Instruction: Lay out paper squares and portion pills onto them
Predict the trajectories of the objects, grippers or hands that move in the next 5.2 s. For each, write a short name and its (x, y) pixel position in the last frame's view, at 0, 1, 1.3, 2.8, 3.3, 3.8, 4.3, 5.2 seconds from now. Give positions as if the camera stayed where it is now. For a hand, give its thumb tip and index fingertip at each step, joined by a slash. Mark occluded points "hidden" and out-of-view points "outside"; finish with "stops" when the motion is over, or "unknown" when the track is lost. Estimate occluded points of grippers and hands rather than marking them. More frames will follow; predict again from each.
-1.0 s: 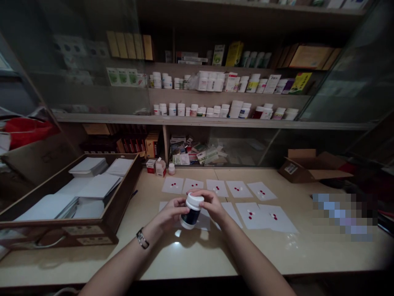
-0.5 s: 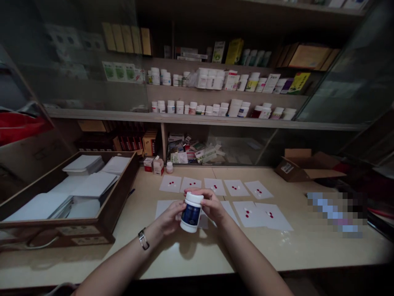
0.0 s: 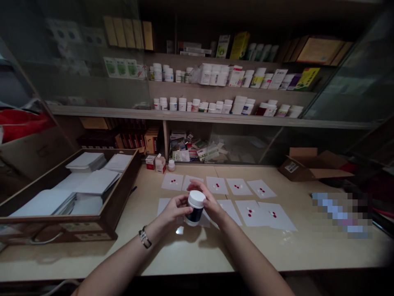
white pill bottle with dark blue label: (195, 208) (190, 202) (191, 202) (151, 181) (147, 169) stops
left hand: (193, 209)/(195, 197) (190, 204)/(190, 191) (191, 204)/(191, 192) (156, 184)/(151, 175) (149, 172)/(144, 167) (149, 175)/(144, 169) (160, 185)/(163, 177) (223, 205)/(219, 194)
right hand: (203, 202)/(193, 184) (198, 195)/(195, 181) (201, 196)/(193, 182) (160, 189)/(154, 184) (152, 182)/(145, 176) (154, 185)/(146, 179) (171, 189)/(165, 184) (256, 203)/(254, 200)

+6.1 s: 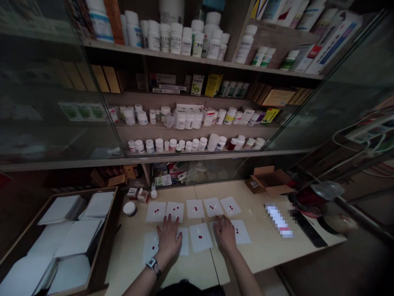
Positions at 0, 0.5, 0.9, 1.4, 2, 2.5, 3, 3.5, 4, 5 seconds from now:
paper square with pills: (175, 211) (175, 211) (175, 211) (175, 211) (175, 211) (175, 211) (175, 211) (175, 211) (174, 211) (198, 200)
paper square with pills: (195, 209) (195, 209) (195, 209) (195, 209) (195, 209) (195, 209) (195, 209) (195, 209) (195, 208) (215, 198)
paper square with pills: (213, 207) (213, 207) (216, 203) (227, 195) (229, 193) stops
paper square with pills: (230, 206) (230, 206) (234, 203) (244, 196) stops
paper square with pills: (215, 232) (215, 232) (215, 232) (215, 232) (215, 232) (221, 232) (239, 220) (243, 217) stops
paper square with pills: (240, 232) (240, 232) (240, 232) (240, 232) (240, 232) (239, 232) (256, 220) (258, 216) stops
left hand: (176, 235)/(178, 219) (187, 232)/(188, 219) (185, 231)/(186, 218) (185, 233)/(185, 220) (183, 232)/(184, 221) (185, 237)/(188, 226) (184, 237)/(186, 228) (176, 236)/(179, 225) (168, 237)/(169, 227) (173, 233)/(172, 221)
right hand: (216, 224)/(217, 217) (218, 220)/(220, 212) (221, 215)/(224, 209) (233, 205)/(234, 200) (237, 213)/(235, 208) (226, 250)/(227, 239) (246, 235)/(246, 226) (238, 225)/(239, 217) (177, 231)/(181, 219) (205, 214)/(206, 206)

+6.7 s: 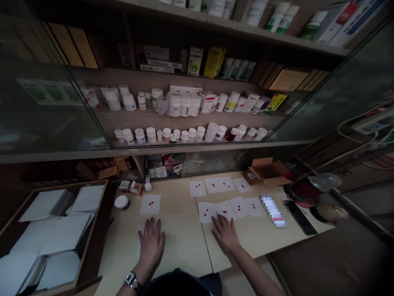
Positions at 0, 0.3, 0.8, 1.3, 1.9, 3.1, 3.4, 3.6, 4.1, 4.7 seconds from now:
paper square with pills: (151, 204) (151, 204) (151, 204) (150, 205) (171, 232) (228, 238) (230, 239) (235, 235) (243, 231) (247, 232)
paper square with pills: (142, 238) (142, 238) (142, 238) (161, 240) (208, 243) (257, 239) (259, 238) (266, 235) (270, 231) (269, 231)
left hand: (160, 232)/(159, 222) (150, 234)/(151, 223) (138, 234)/(143, 218) (149, 227)/(151, 213) (175, 261)/(174, 245) (243, 274)/(236, 252) (248, 279)/(240, 256) (252, 273)/(243, 251) (260, 266)/(251, 245) (265, 267)/(256, 246)
right hand: (213, 229)/(212, 219) (215, 225)/(214, 215) (158, 251)/(154, 243) (168, 259)/(166, 246) (215, 263)/(209, 250) (260, 256)/(252, 246) (252, 259)/(248, 248) (259, 257)/(255, 246) (264, 254)/(260, 242) (266, 253)/(261, 241)

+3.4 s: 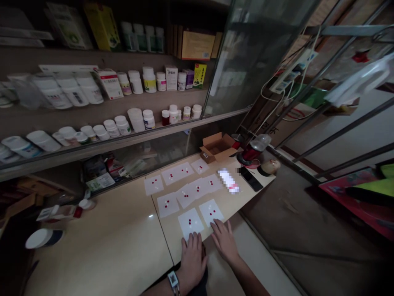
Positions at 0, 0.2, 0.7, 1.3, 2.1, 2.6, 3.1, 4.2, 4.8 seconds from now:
paper square with pills: (190, 223) (195, 217) (202, 210) stops
paper square with pills: (211, 212) (218, 207) (222, 201) (222, 201) (216, 204) stops
stack of white paper squares: outside outside outside outside outside outside outside (61, 284) (66, 278)
left hand: (209, 254)/(201, 235) (212, 246)/(205, 229) (219, 236)/(212, 220) (222, 235)/(215, 219) (85, 263)/(92, 246) outside outside (58, 287)/(73, 268) (69, 280)/(73, 270)
right hand: (213, 233)/(210, 223) (219, 228)/(216, 219) (223, 223)/(220, 213) (224, 222)/(221, 212) (106, 251)/(98, 251) outside outside (80, 259)/(78, 254) (86, 276)/(89, 250)

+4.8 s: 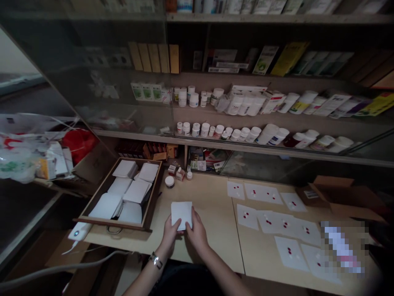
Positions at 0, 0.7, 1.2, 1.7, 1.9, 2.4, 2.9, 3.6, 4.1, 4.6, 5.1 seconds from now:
stack of white paper squares: (182, 215) (186, 217) (185, 216) (185, 215) (184, 218) (166, 223) (183, 214) (183, 217) (173, 213) (183, 215) (183, 216)
left hand: (183, 218)/(179, 213) (179, 213)/(181, 214) (180, 214)/(181, 214) (179, 215)/(181, 214) (178, 215)/(180, 215) (158, 224)/(160, 224) (176, 214)/(178, 214) (176, 216)/(177, 216) (166, 214)/(168, 212) (177, 214)/(179, 214) (178, 214)/(180, 214)
right hand: (188, 223)/(191, 208) (195, 213)/(196, 219) (197, 216)/(194, 210) (195, 219)/(193, 213) (198, 213)/(197, 217) (194, 203)/(193, 204) (192, 212)/(194, 203) (195, 211)/(193, 214) (183, 221)/(181, 211) (190, 215)/(193, 202) (194, 210)/(195, 215)

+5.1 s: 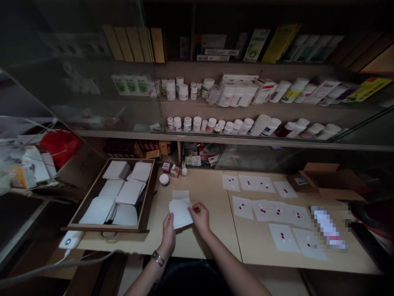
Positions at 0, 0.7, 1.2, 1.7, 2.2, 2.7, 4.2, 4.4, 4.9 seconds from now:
stack of white paper squares: (180, 213) (178, 214) (174, 210) (184, 213) (186, 214) (182, 212) (177, 226) (160, 227) (172, 232)
blank white paper square: hidden (190, 208) (198, 201) stops
left hand: (174, 212)/(177, 211) (172, 214)/(174, 212) (168, 211)/(169, 211) (179, 212)/(179, 210) (181, 213)/(181, 212) (177, 214)/(177, 212) (170, 229)/(171, 224) (154, 230)/(155, 227) (166, 235)/(166, 230)
right hand: (190, 207)/(191, 211) (197, 202)/(194, 205) (206, 198)/(205, 197) (194, 208)/(196, 211) (196, 211)/(198, 216) (223, 198)/(225, 205) (189, 226)/(192, 233) (188, 228)/(193, 236) (190, 227)/(193, 230)

